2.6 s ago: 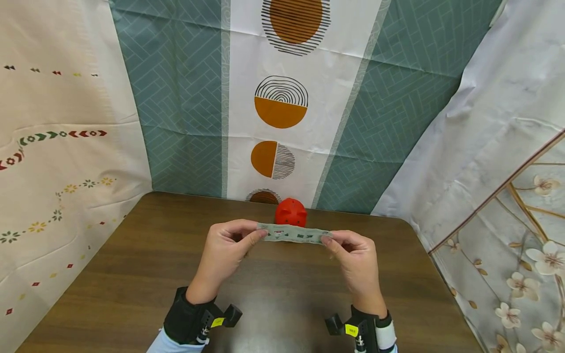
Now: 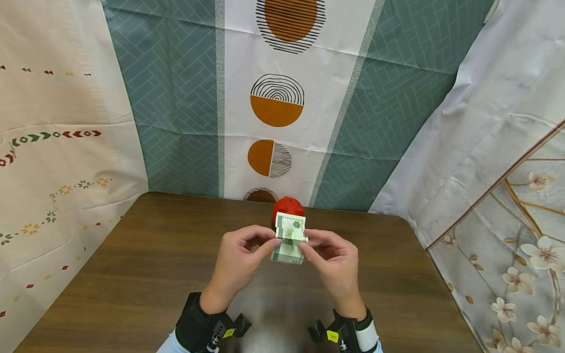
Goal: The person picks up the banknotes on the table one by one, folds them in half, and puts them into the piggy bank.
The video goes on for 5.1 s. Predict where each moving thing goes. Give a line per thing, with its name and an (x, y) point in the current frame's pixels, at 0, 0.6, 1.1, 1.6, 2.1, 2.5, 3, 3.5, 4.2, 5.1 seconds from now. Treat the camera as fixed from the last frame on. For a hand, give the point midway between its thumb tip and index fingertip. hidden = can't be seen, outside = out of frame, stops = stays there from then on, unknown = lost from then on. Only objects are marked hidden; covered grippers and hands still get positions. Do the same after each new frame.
green banknote: (290, 239) (290, 254) (288, 261) (290, 264) (289, 262) (289, 260) (288, 258) (288, 261) stops
left hand: (277, 241) (279, 244) (286, 251) (287, 250) (283, 248) (280, 244) (279, 244) (281, 248) stops
right hand: (301, 240) (300, 245) (292, 249) (292, 251) (295, 248) (299, 246) (298, 246) (296, 248) stops

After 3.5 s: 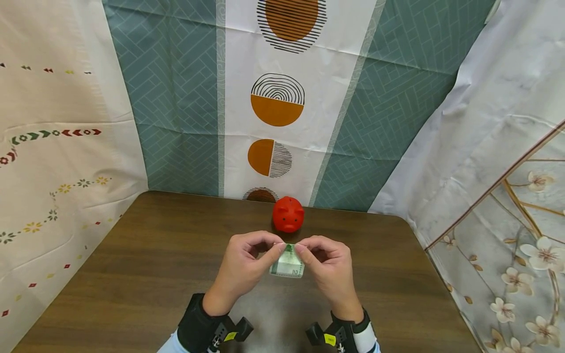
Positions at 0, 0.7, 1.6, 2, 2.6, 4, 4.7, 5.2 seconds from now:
green banknote: (288, 261) (288, 266) (288, 265) (288, 264) (285, 259) (290, 255) (288, 248) (289, 250)
left hand: (281, 247) (284, 252) (283, 250) (281, 248) (277, 244) (277, 240) (284, 245) (275, 237)

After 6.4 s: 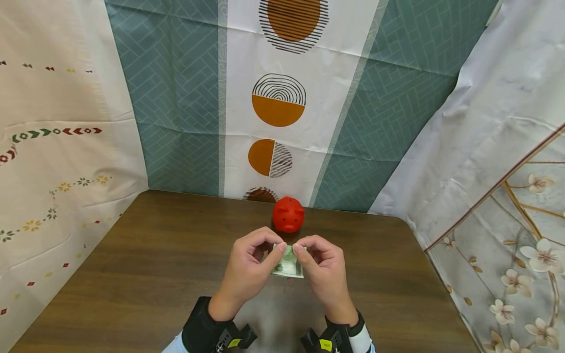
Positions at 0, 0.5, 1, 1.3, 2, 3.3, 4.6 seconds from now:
right hand: (293, 248) (298, 246) (298, 245) (297, 245) (290, 251) (303, 253) (292, 253)

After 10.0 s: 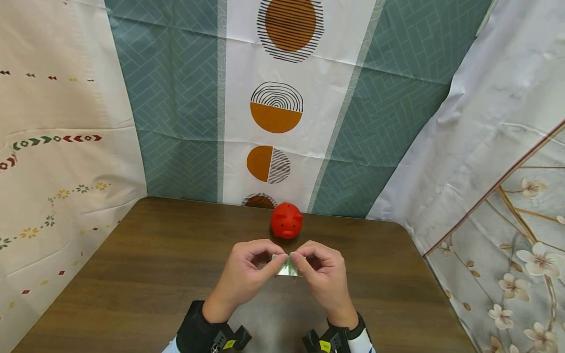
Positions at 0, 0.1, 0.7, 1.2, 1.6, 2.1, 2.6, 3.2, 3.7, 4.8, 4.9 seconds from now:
green banknote: (288, 266) (288, 266) (286, 249) (285, 247) (288, 254) (287, 255) (286, 254) (286, 253) (285, 257) stops
left hand: (283, 259) (283, 259) (282, 250) (278, 246) (281, 253) (284, 256) (277, 252) (275, 250) (279, 254) (284, 258) (284, 259)

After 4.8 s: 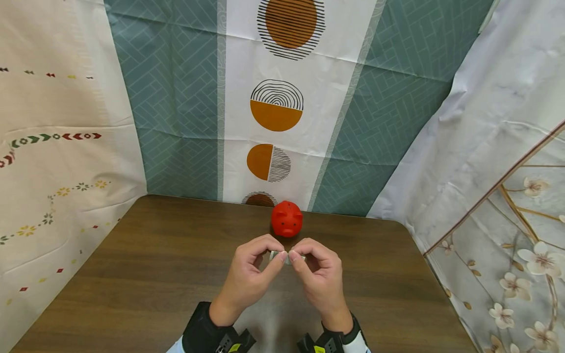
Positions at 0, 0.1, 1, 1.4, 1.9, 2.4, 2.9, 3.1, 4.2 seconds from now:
left hand: (284, 257) (284, 258) (275, 250) (274, 246) (278, 250) (279, 254) (284, 258) (283, 259) (278, 256)

